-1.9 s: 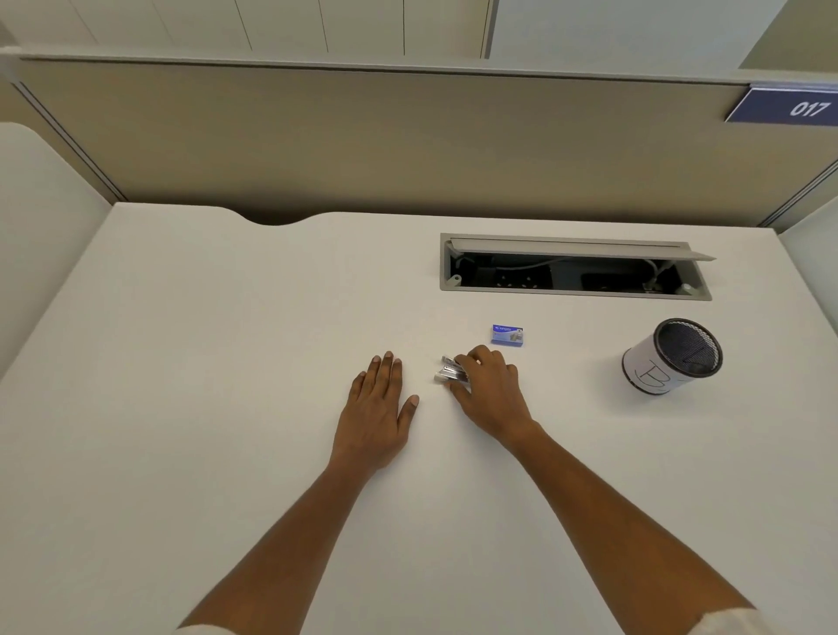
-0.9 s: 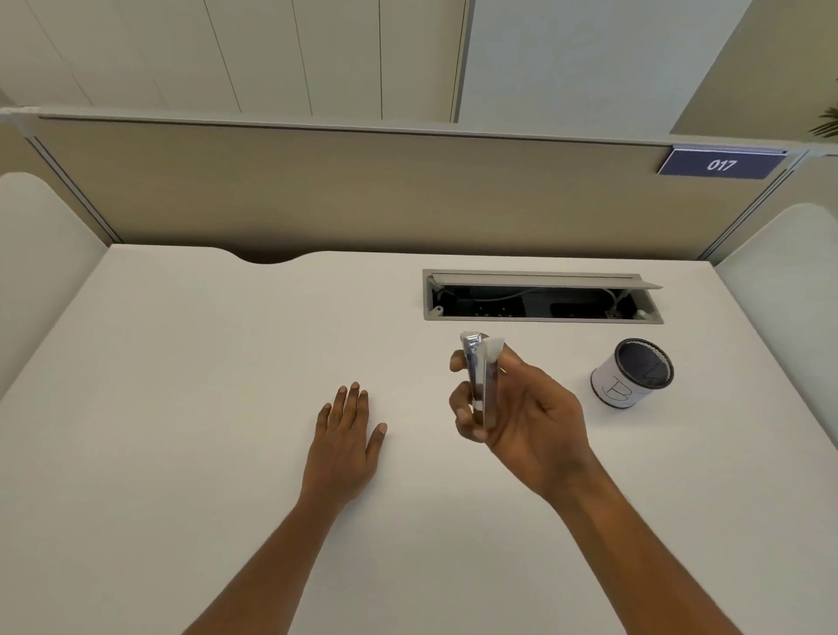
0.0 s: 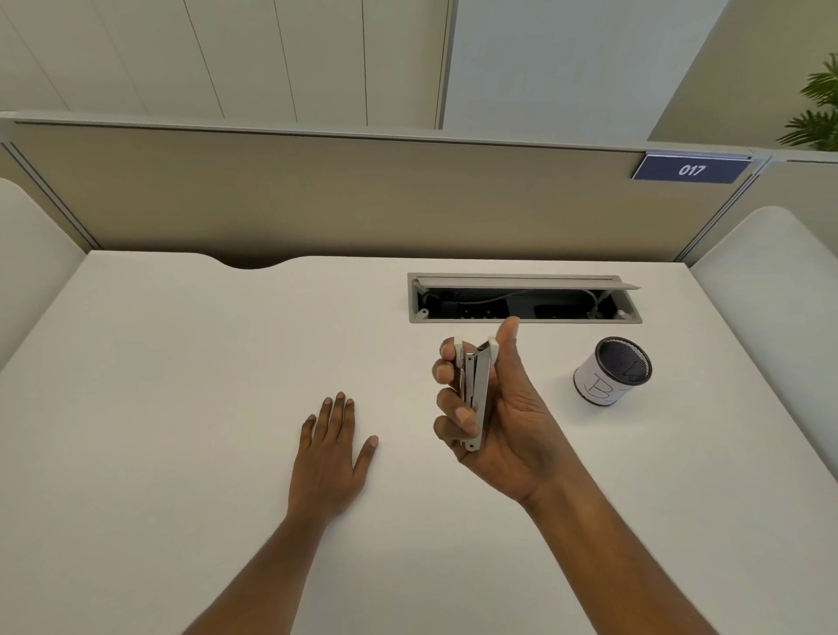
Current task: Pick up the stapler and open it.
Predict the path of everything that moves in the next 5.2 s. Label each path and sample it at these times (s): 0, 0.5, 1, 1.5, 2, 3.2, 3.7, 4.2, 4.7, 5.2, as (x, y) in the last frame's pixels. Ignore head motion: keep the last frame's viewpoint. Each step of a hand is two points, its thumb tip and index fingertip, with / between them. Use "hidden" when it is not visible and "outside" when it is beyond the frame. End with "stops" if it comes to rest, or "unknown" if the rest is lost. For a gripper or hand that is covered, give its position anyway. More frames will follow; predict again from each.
small metal stapler: (475, 393) (475, 390) (465, 398) (470, 400) (473, 403) (479, 403) (449, 401) (441, 412) (451, 426) (455, 423)
left hand: (369, 439)/(346, 404) (369, 438)/(346, 403) (369, 438)/(346, 402) (369, 437)/(346, 403) (368, 438)/(345, 402) (453, 368)/(464, 353) (426, 371)/(437, 346) (421, 373)/(424, 347) (429, 375)/(439, 342) (372, 366)/(386, 336)
right hand: (508, 321)/(441, 356) (496, 314)/(429, 355) (482, 324)/(431, 360) (482, 323)/(436, 360) (483, 333)/(440, 367) (497, 308)/(448, 360) (453, 382)/(435, 346) (457, 385)/(438, 352) (476, 396)/(460, 358) (546, 373)/(513, 352)

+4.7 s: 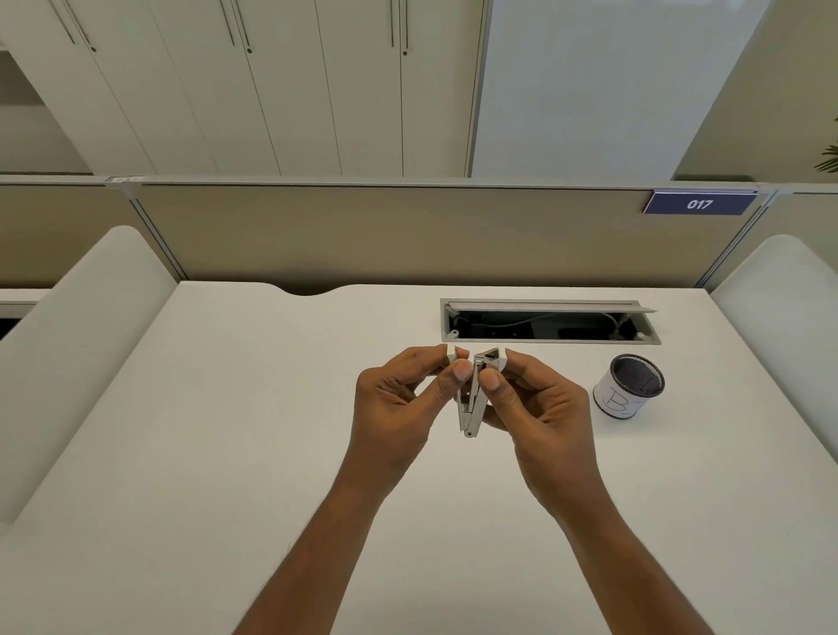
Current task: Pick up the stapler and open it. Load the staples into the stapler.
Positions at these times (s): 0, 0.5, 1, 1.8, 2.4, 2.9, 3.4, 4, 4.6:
small metal stapler: (473, 391) (475, 391) (464, 390) (447, 403) (447, 440) (437, 448) (440, 460) (420, 442) (428, 442)
left hand: (457, 353)/(464, 335) (418, 352)/(427, 334) (387, 369)/(401, 354) (394, 389)/(404, 366) (396, 383)/(412, 366) (391, 385)/(411, 372) (403, 386)/(423, 382) (385, 380)/(402, 367) (398, 378)/(416, 368)
right hand: (491, 376)/(480, 349) (539, 356)/(517, 345) (535, 403)/(524, 381) (520, 398)/(513, 384) (414, 387)/(401, 375) (412, 399)/(399, 384) (417, 397)/(415, 403) (415, 414)/(413, 395) (430, 417)/(426, 413)

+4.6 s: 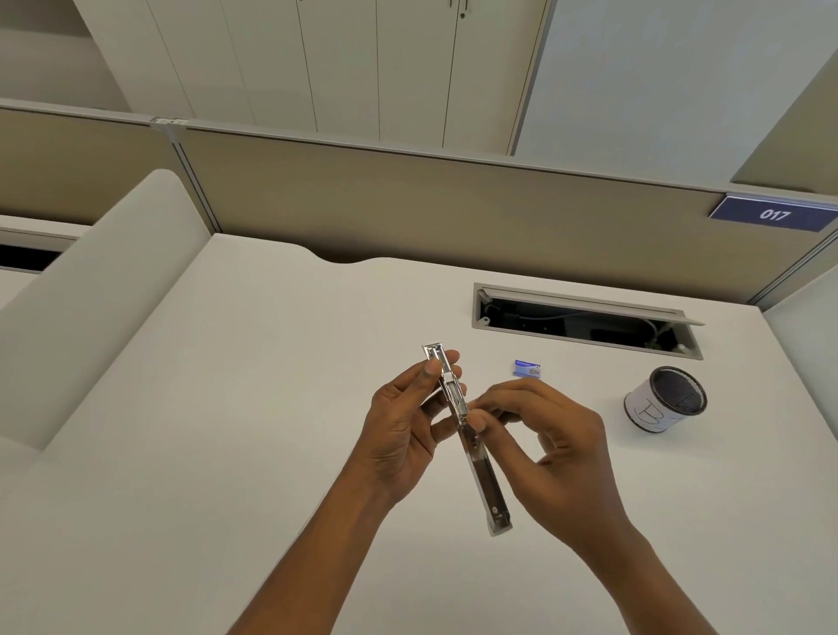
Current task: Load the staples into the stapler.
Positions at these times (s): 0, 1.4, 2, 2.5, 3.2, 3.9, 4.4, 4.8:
small metal stapler: (470, 437) (483, 461) (480, 462) (478, 463) (469, 462) (483, 496) (482, 493) (484, 487)
left hand: (443, 366)/(461, 357) (456, 383)/(475, 376) (455, 384)/(473, 378) (454, 385)/(474, 383) (474, 401)/(480, 399) (500, 455)/(491, 451) (502, 442)/(482, 444) (502, 433)/(478, 439)
right hand: (478, 413)/(473, 407) (464, 384)/(465, 373) (459, 393)/(462, 378) (462, 403)/(466, 391) (486, 387)/(458, 384) (496, 415)/(449, 407) (494, 418)/(466, 417) (483, 424)/(464, 412)

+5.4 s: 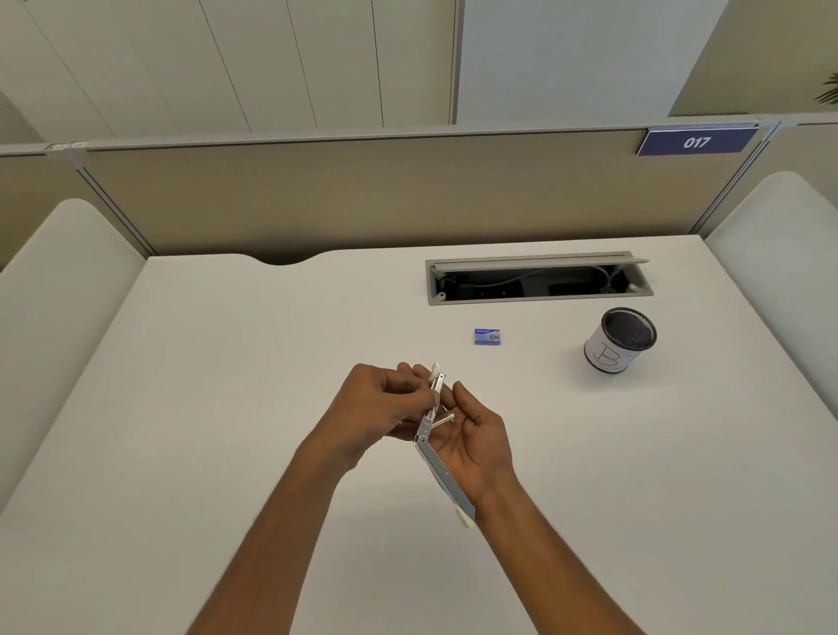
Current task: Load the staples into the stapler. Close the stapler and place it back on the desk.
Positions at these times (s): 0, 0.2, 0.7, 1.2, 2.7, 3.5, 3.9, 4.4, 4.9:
small metal stapler: (428, 445) (428, 435) (421, 428) (410, 423) (416, 422) (447, 396) (467, 395) (478, 399) (481, 398)
left hand: (434, 399)/(442, 401) (428, 385)/(437, 384) (410, 377)/(426, 369) (393, 377)/(407, 372) (394, 389)/(402, 390) (427, 364)/(434, 365) (448, 364)/(455, 364) (460, 365)/(465, 366) (463, 364)/(467, 364)
right hand: (447, 385)/(406, 377) (452, 378)/(410, 370) (444, 395)/(421, 397) (463, 411)/(453, 403) (467, 387)/(461, 385) (559, 298)/(559, 290) (646, 292)/(648, 288) (641, 327)/(631, 321) (651, 318)/(640, 312)

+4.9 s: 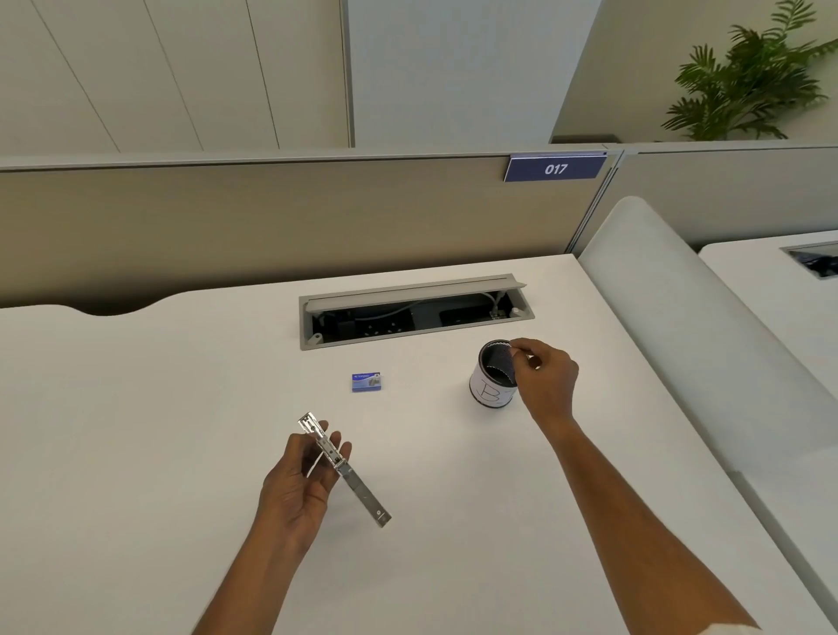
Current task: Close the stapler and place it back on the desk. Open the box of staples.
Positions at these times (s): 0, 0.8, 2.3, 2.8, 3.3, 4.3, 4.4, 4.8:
small metal stapler: (344, 469) (301, 459) (277, 470) (288, 467) (294, 466) (307, 458) stops
left hand: (320, 431)/(327, 429) (269, 432)/(275, 430) (249, 470)/(247, 482) (250, 470)/(238, 471) (249, 482)/(242, 471) (339, 369)/(338, 376) (347, 369)/(347, 376) (354, 376)/(351, 379)
right hand: (521, 353)/(510, 347) (314, 484)/(324, 452) (339, 465)/(332, 456) (347, 466)/(342, 444) (362, 462)/(357, 444) (397, 364)/(394, 366) (396, 368)/(393, 368) (389, 378)/(385, 376)

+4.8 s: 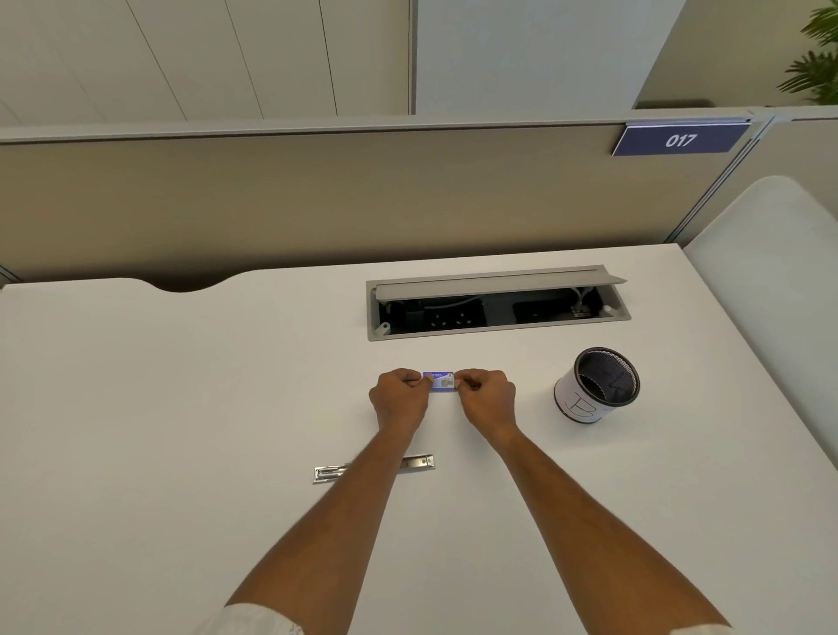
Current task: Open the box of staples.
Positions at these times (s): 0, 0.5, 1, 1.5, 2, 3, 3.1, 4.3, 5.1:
right hand: (465, 380)/(459, 376) (455, 389)/(457, 371) (451, 390)/(452, 372) (454, 396)/(454, 374) (462, 396)/(458, 374) (453, 381)/(457, 382) (454, 381)/(460, 381) (459, 410)/(449, 409) (479, 376)/(472, 376)

